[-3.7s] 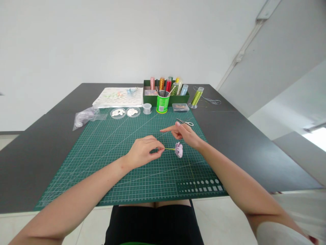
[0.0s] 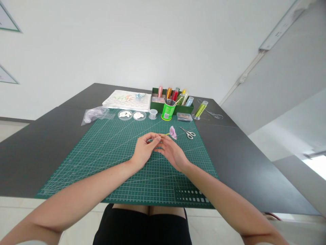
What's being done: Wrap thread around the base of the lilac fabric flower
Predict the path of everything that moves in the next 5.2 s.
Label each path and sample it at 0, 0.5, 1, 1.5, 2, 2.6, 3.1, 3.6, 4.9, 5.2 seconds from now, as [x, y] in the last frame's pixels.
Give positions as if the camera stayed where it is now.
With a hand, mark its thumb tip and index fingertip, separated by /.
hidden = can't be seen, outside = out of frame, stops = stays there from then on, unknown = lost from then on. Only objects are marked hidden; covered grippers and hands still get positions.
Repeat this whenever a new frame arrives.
lilac fabric flower with green stem: [172, 133] [164, 126] [168, 128] [169, 129] [173, 130] [171, 129] [163, 128] [163, 133] [182, 163] [181, 153]
thin green thread: hidden hidden hidden hidden hidden hidden [159, 136] [160, 139] [172, 143] [170, 141]
left hand: [161, 137]/[160, 141] [156, 133]/[156, 136] [159, 135]/[159, 139] [161, 136]/[161, 138] [163, 138]/[164, 142] [163, 138]/[160, 141] [153, 133]/[152, 136] [151, 136]/[151, 138] [168, 156]/[168, 159] [166, 150]/[166, 152]
right hand: [162, 139]/[156, 136] [176, 139]/[161, 139] [169, 135]/[161, 139] [164, 136]/[158, 132] [166, 135]/[163, 138] [163, 138]/[161, 140] [166, 144]/[163, 145] [168, 144]/[167, 147] [177, 130]/[175, 133] [174, 133]/[173, 136]

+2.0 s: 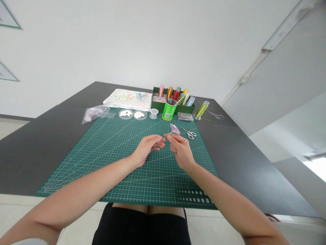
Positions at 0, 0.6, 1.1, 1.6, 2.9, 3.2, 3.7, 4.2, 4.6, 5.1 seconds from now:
lilac fabric flower with green stem: [174, 130] [172, 129] [164, 128] [164, 132] [183, 163] [182, 153] [176, 137] [163, 121] [161, 120] [166, 131]
thin green thread: hidden hidden [160, 136] [161, 139] [173, 143] [170, 141] [164, 138] [157, 135] [156, 137] [164, 136]
left hand: [164, 137]/[165, 142] [164, 138]/[161, 141] [154, 133]/[153, 136] [152, 136]/[152, 138] [169, 156]/[169, 159] [167, 149]/[166, 152] [160, 137]/[160, 141] [149, 126]/[150, 129] [147, 125]/[149, 127] [153, 133]/[153, 135]
right hand: [167, 135]/[164, 138] [164, 138]/[162, 140] [167, 144]/[164, 145] [169, 144]/[167, 147] [178, 130]/[176, 133] [175, 133]/[174, 136] [168, 141]/[169, 145] [165, 146]/[164, 149] [163, 151]/[163, 154] [174, 144]/[170, 144]

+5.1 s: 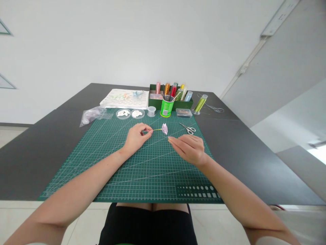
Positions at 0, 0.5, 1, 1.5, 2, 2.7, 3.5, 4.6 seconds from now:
lilac fabric flower with green stem: [164, 129] [175, 153] [182, 158] [173, 134] [162, 122] [162, 130] [175, 149] [164, 123]
thin green thread: [161, 134] [170, 140] [172, 139] [164, 137] [156, 136] [157, 138] [167, 135] [156, 136]
left hand: [151, 131]/[152, 133] [162, 149]/[161, 151] [167, 152]/[166, 155] [156, 135]/[156, 138] [148, 125]/[148, 128] [150, 130]/[150, 132] [162, 145]/[161, 147] [149, 128]/[150, 132]
right hand: [172, 141]/[168, 141] [178, 133]/[175, 133] [177, 127]/[175, 129] [167, 138]/[170, 143] [164, 146]/[163, 150] [165, 147]/[161, 148] [176, 129]/[168, 128] [168, 142]/[159, 146]

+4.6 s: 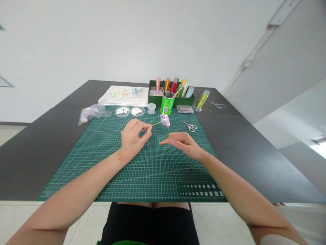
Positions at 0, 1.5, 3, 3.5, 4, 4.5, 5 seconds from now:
lilac fabric flower with green stem: [164, 120] [179, 149] [167, 124] [167, 124] [168, 126] stops
thin green thread: [156, 134] [171, 135] [164, 132] [163, 133] [164, 134] [165, 136] [162, 136]
left hand: [149, 126]/[150, 130] [165, 146]/[166, 147] [155, 128]/[154, 133] [157, 128]/[154, 133] [157, 129]/[155, 133] stops
right hand: [168, 140]/[159, 145] [177, 126]/[176, 130] [179, 136]/[171, 131] [186, 130]/[175, 126] [171, 139]/[171, 135] [176, 146]/[177, 147] [162, 142]/[159, 140]

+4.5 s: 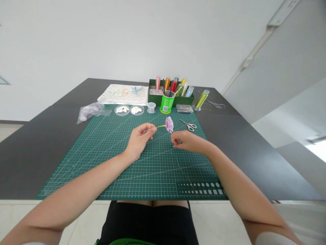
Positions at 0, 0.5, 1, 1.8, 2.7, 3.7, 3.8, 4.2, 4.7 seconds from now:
lilac fabric flower with green stem: [168, 125] [170, 126] [167, 123] [165, 121] [179, 147] [178, 135] [176, 133] [170, 124] [170, 135]
thin green thread: [165, 135] [162, 134] [158, 133] [156, 133] [171, 137] [162, 138] [161, 138] [157, 138] [162, 139]
left hand: [158, 128]/[156, 132] [158, 129]/[157, 134] [157, 128]/[154, 133] [154, 126]/[153, 130] [166, 145]/[166, 146] [158, 136]/[160, 137] [157, 134]/[158, 136] [153, 129]/[154, 131] [156, 135]/[156, 139]
right hand: [176, 145]/[177, 146] [162, 141]/[159, 139] [163, 143]/[160, 144] [162, 146]/[156, 142] [178, 132]/[173, 132] [161, 139]/[163, 143] [161, 141]/[162, 145] [160, 150]/[158, 152] [166, 145]/[162, 146]

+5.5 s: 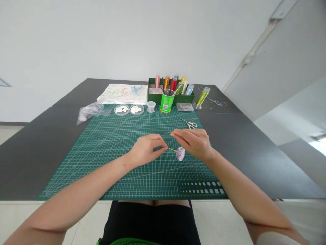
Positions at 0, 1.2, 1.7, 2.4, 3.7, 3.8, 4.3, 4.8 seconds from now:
lilac fabric flower with green stem: [179, 153] [174, 131] [168, 123] [174, 133] [173, 127] [173, 126] [171, 127] [174, 144]
thin green thread: [170, 141] hidden [158, 135] hidden [159, 137] [158, 139] [158, 142] [163, 142]
left hand: [166, 148]/[167, 149] [158, 132]/[158, 135] [152, 127]/[153, 131] [159, 137]/[161, 139] [155, 132]/[155, 135] [154, 131]/[155, 134] [154, 131]/[155, 133] [163, 141]/[163, 143]
right hand: [173, 135]/[169, 136] [165, 139]/[163, 140] [164, 146]/[163, 148] [174, 142]/[171, 143] [163, 147]/[159, 147] [163, 150]/[159, 150] [166, 156]/[163, 159] [175, 139]/[171, 140]

